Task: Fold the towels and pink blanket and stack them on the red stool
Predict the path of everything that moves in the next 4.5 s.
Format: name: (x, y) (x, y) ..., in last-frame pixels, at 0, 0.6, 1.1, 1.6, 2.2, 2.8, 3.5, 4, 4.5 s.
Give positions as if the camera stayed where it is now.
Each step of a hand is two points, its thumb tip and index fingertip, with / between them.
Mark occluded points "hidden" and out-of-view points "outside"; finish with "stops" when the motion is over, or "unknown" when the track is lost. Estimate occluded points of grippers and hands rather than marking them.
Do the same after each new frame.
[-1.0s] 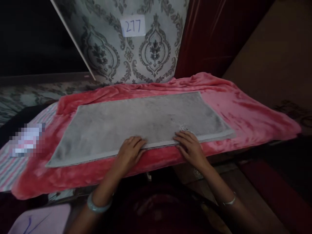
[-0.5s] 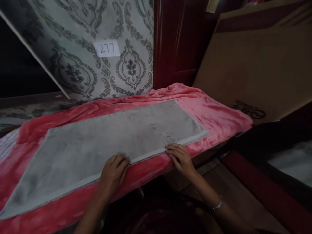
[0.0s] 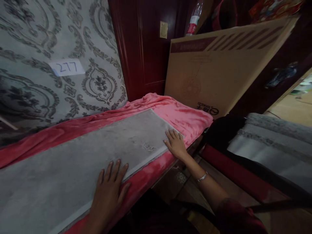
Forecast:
gray towel: (90, 160) (90, 160) (70, 173) (56, 181) (59, 175) (51, 190) (50, 193) (48, 193) (42, 194)
left hand: (127, 181)/(128, 165) (126, 182)/(127, 166) (121, 187)/(126, 172) (130, 143)/(129, 133) (130, 145)/(132, 139) (98, 134)/(109, 132) (98, 138)/(99, 130) (95, 143)/(94, 135) (93, 142)/(93, 136)
right hand: (164, 140)/(165, 133) (174, 130)/(174, 131) (173, 132)/(175, 134) (174, 128)/(175, 130) (173, 132)/(173, 130) (128, 156)/(115, 140) (115, 175)/(101, 171) (112, 181)/(99, 179) (113, 185)/(98, 182)

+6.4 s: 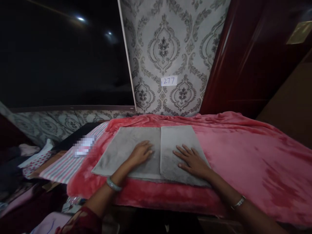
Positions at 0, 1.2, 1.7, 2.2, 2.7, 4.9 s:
gray towel: (152, 153) (153, 150) (150, 147) (149, 148) (147, 147) (155, 153)
left hand: (150, 153)/(152, 146) (165, 165)/(161, 168) (156, 163)/(152, 168) (155, 168)/(152, 172) (166, 162)/(163, 149) (121, 137)/(123, 136)
right hand: (177, 165)/(173, 153) (169, 129)/(167, 125) (163, 126)/(163, 125) (159, 127)/(159, 127) (156, 130)/(154, 126) (173, 168)/(170, 155)

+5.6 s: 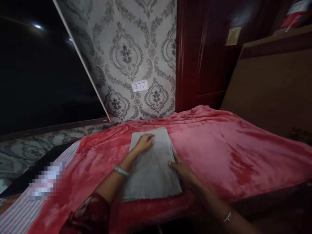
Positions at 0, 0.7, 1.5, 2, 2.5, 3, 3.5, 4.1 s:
gray towel: (151, 165) (154, 159) (150, 160) (150, 159) (152, 160) stops
left hand: (152, 140)/(155, 136) (154, 130)/(154, 131) (148, 132)/(148, 129) (133, 160)/(130, 153) unknown
right hand: (167, 163)/(164, 149) (171, 160)/(171, 144) (171, 162)/(169, 152) (173, 158)/(176, 162) (175, 155)/(174, 149) (169, 144)/(169, 138) (156, 146)/(157, 138) (153, 145)/(153, 137)

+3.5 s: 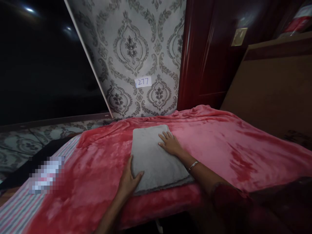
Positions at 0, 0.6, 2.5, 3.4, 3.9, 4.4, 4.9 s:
gray towel: (155, 157) (155, 157) (154, 157) (151, 164) stops
left hand: (140, 170)/(132, 156) (151, 147)/(149, 139) (142, 133)/(139, 135) (114, 192)/(125, 182) (154, 194)/(155, 174) (165, 206)/(167, 188) (141, 199)/(145, 180)

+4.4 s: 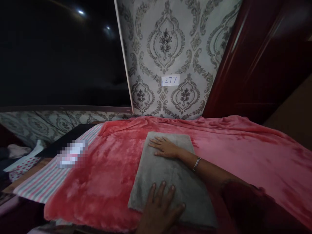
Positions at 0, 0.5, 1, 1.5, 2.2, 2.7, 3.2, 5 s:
gray towel: (169, 172) (169, 172) (169, 172) (171, 174) (172, 181) (176, 184) (187, 202) (177, 174)
left hand: (178, 224)/(185, 206) (153, 207)/(161, 189) (148, 203)/(153, 185) (142, 177)/(139, 165) (141, 188)/(139, 170) (146, 192)/(139, 166) outside/(151, 190) (159, 149)/(159, 140)
right hand: (153, 155)/(148, 145) (148, 157)/(144, 146) (168, 147)/(167, 139) (196, 165)/(195, 156) (200, 194)/(195, 170) (216, 210)/(199, 191) (205, 216)/(200, 200) (203, 164)/(203, 154)

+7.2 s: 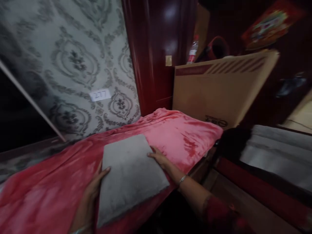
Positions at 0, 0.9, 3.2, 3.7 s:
gray towel: (129, 174) (109, 155) (121, 165) (122, 178)
left hand: (112, 168)/(106, 159) (69, 158)/(54, 148) (80, 173)/(78, 174) (92, 169)/(91, 167)
right hand: (149, 157)/(147, 147) (133, 137)/(128, 133) (144, 152)/(143, 146) (136, 153)/(134, 142)

